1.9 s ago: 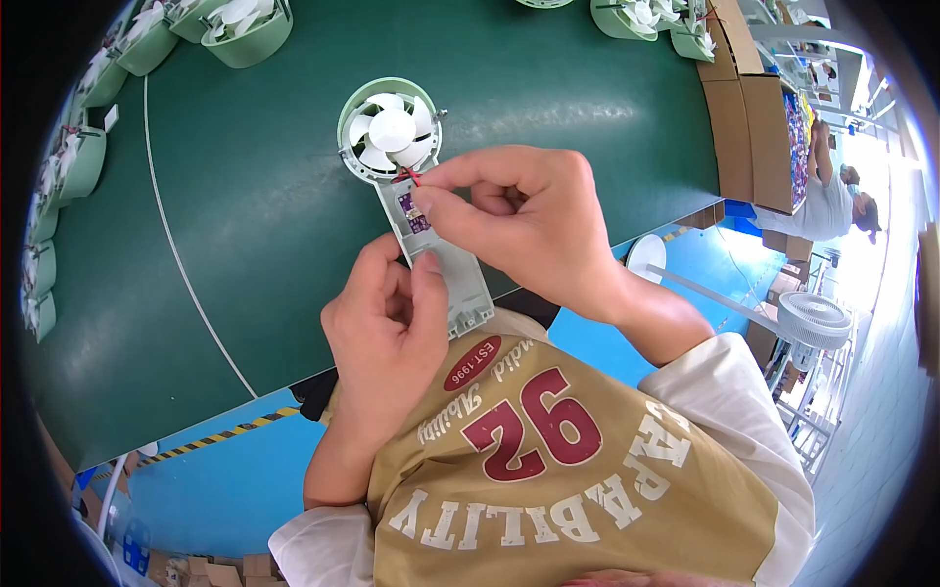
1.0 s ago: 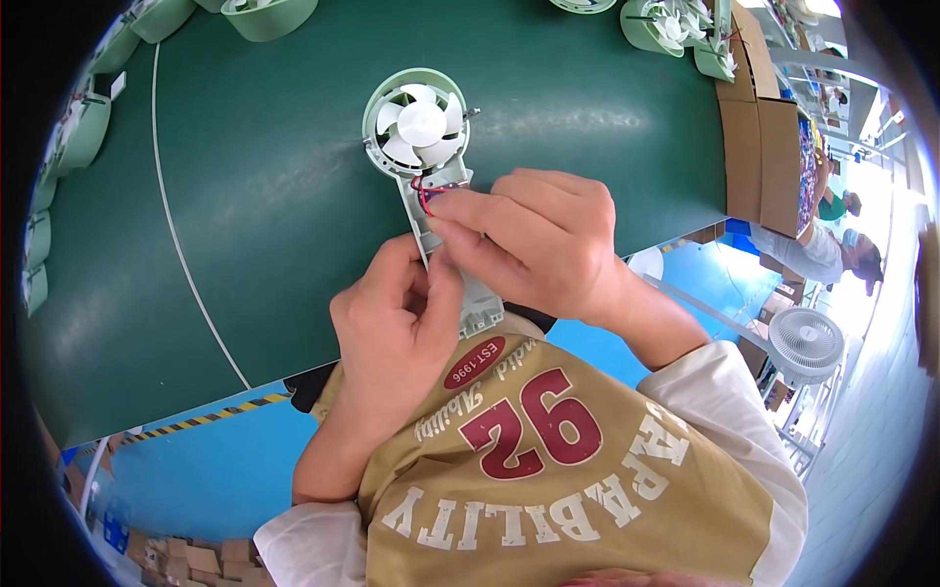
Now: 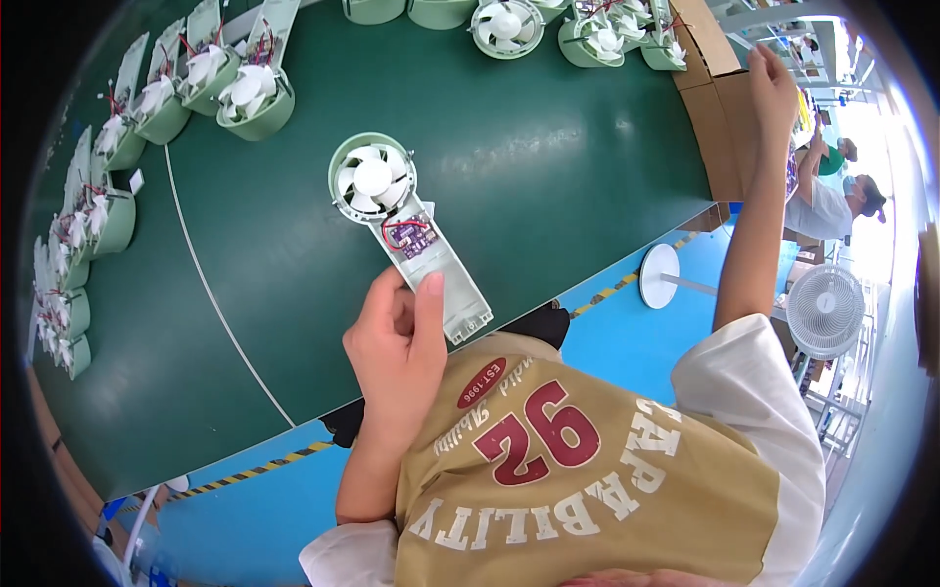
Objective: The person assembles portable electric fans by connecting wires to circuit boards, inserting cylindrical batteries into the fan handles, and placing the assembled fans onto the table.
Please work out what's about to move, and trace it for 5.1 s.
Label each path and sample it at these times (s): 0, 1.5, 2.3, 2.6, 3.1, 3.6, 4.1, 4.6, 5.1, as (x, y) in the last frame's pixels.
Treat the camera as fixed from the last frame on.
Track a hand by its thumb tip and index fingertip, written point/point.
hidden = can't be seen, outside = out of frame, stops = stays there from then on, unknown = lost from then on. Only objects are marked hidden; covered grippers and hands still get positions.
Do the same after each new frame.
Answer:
blue cylindrical battery: hidden (534, 273) hidden hidden (533, 328) (537, 239) (497, 231) hidden hidden
left hand: (430, 282)/(422, 273) (494, 348)/(443, 295) (495, 369)/(474, 348) (485, 365)/(470, 344) (473, 356)/(464, 344) (444, 309)/(403, 298) (444, 292)/(434, 301) (446, 290)/(434, 304) (447, 290)/(432, 310)
right hand: (751, 55)/(753, 48) (588, 220)/(541, 197) (535, 311)/(504, 335) (502, 336)/(502, 327) (492, 347)/(490, 335) (490, 250)/(483, 244) (460, 237)/(450, 231) (470, 241)/(454, 235) (481, 243)/(463, 239)

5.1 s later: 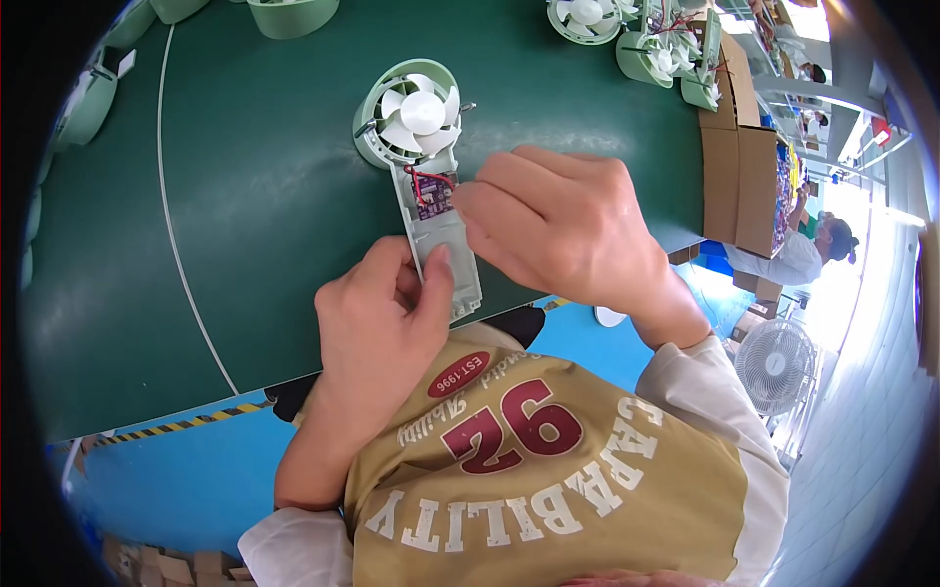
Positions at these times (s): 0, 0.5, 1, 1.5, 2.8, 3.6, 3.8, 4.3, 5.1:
pale green handheld fan assembly: (426, 181) (428, 182) (412, 181) (407, 183) (410, 181) stops
blue cylindrical battery: hidden hidden hidden (485, 266) (471, 265) (467, 248) (464, 247) (459, 242) (453, 241)
left hand: (440, 257)/(417, 276) (439, 260)/(418, 284) (431, 249)/(421, 266) (430, 246)/(421, 244) (418, 248)/(422, 239) (438, 259)/(442, 251) (436, 257)/(440, 250) (433, 252)/(424, 269) (434, 256)/(414, 289)
right hand: (493, 214)/(481, 204) (486, 227)/(463, 201) (476, 263)/(457, 206) (491, 299)/(488, 267) (482, 299)/(495, 268) (477, 284)/(498, 259) (475, 280)/(493, 255) (474, 275)/(478, 248) (466, 277)/(475, 259)

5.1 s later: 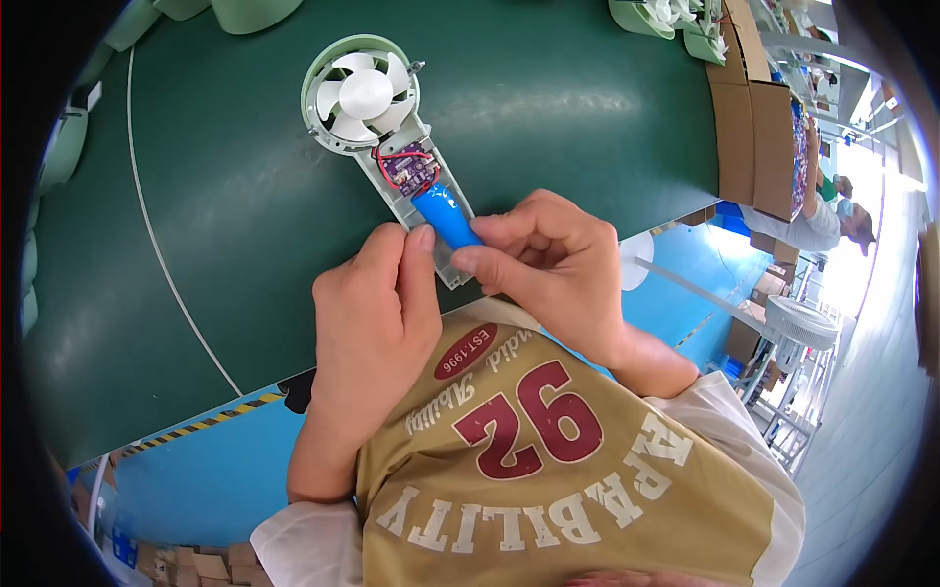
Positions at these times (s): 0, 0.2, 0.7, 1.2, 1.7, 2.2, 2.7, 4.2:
pale green handheld fan assembly: (397, 153) (405, 152) (403, 153) (386, 164) (375, 171) (374, 164) (365, 168) (345, 181)
blue cylindrical battery: (448, 219) (456, 220) (455, 221) (437, 214) (418, 207) (413, 192) (397, 201) (412, 251)
left hand: (427, 237)/(408, 277) (427, 234)/(407, 276) (425, 237)/(406, 265) (371, 187)/(366, 162) (345, 199)/(362, 163) (340, 203)/(357, 163) (372, 140)/(310, 91) (346, 134)/(317, 117)
right hand: (466, 259)/(475, 237) (466, 260)/(476, 233) (476, 242)/(485, 218) (414, 193)/(412, 174) (398, 195)/(400, 184) (396, 187)/(427, 160) (393, 193)/(420, 148) (422, 195)/(405, 116)

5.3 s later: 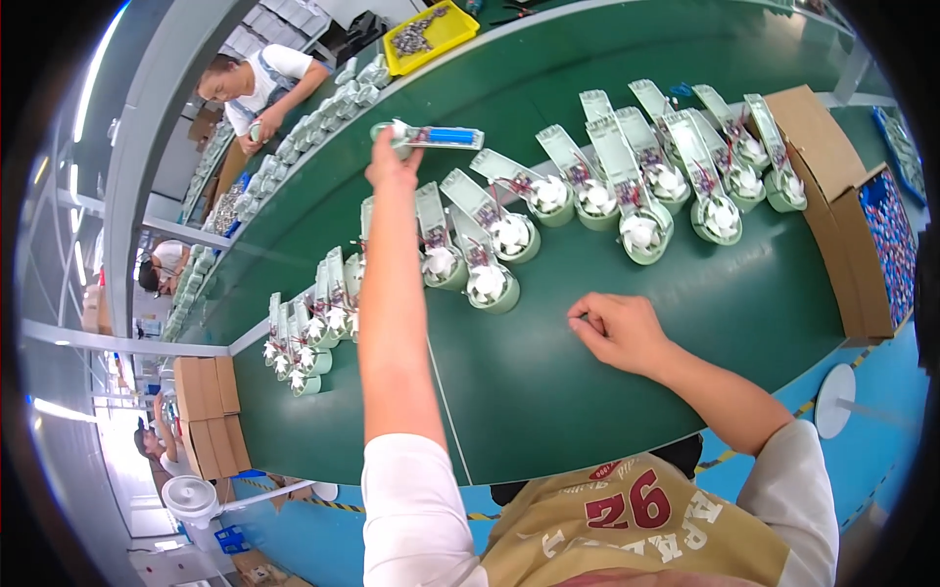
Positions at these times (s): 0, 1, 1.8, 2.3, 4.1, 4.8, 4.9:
pale green handheld fan assembly: (416, 136) (308, 224) stops
blue cylindrical battery: (451, 136) (327, 220) stops
left hand: (385, 126)/(388, 133) (581, 547)/outside (553, 411)/(563, 408) (603, 383)/(597, 370) (522, 329)/(554, 337) (559, 343)/(562, 312) (558, 341)/(565, 311)
right hand: (575, 326)/(576, 318) (583, 317)/(586, 314) (522, 327)/(521, 320) (507, 303)/(484, 348) (524, 337)/(524, 333) (531, 332)/(530, 338) (535, 326)/(532, 335)

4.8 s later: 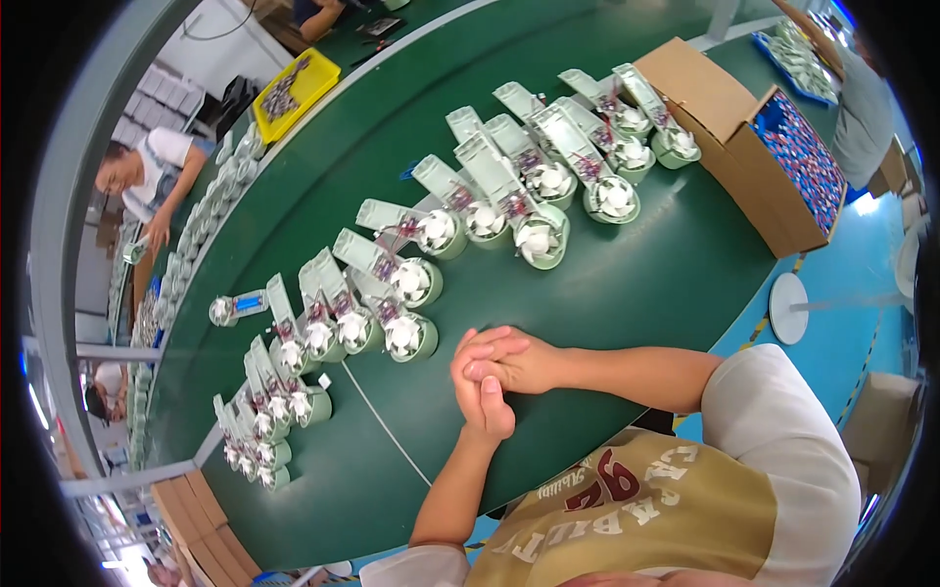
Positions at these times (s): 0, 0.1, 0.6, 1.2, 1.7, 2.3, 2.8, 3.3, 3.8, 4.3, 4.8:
left hand: (494, 375)/(486, 343) (492, 373)/(488, 341) (502, 361)/(497, 331) (487, 333)/(479, 313) (494, 328)/(484, 323) (488, 324)/(480, 321) (485, 326)/(476, 330) (486, 333)/(477, 346) outside outside outside
right hand: (462, 373)/(465, 377) (464, 366)/(466, 373) (478, 355)/(480, 363) (487, 315)/(493, 341) (491, 330)/(484, 331) (487, 329)/(483, 329) (489, 333)/(487, 345) (491, 345)/(491, 347) (486, 336)/(472, 351) (503, 362)/(483, 381) (487, 377)/(470, 396)

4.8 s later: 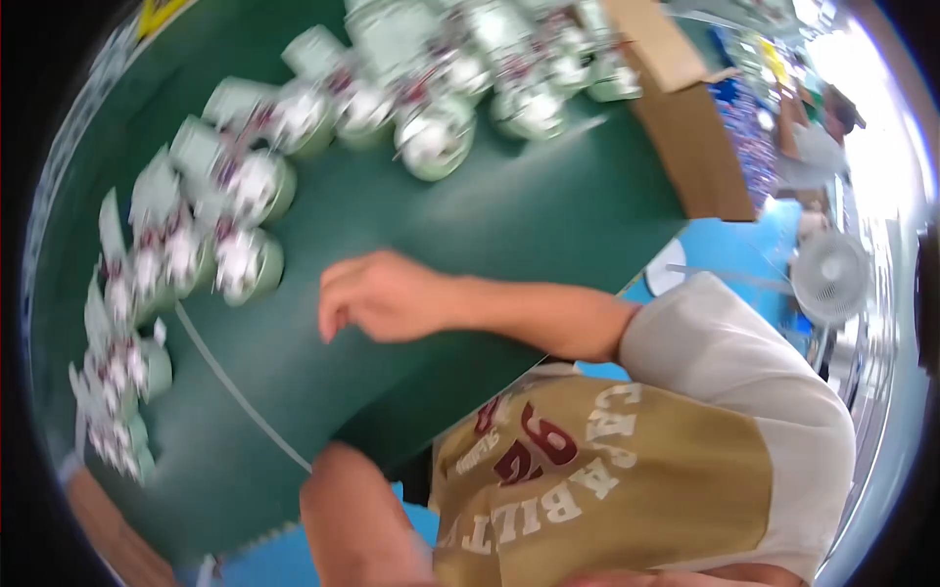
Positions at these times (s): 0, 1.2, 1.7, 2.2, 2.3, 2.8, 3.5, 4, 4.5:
pale green handheld fan assembly: (235, 247) (235, 247) (235, 247) (231, 238) (249, 260) (407, 348) (465, 331) (438, 350) (432, 351)
right hand: (355, 309)/(334, 335) (312, 273)/(297, 291) (253, 308)/(241, 297) (266, 287)/(240, 275) (285, 305)/(262, 296) (425, 422)/(396, 405) (497, 409)/(461, 406) (460, 234)/(474, 265) (460, 361)/(448, 359)

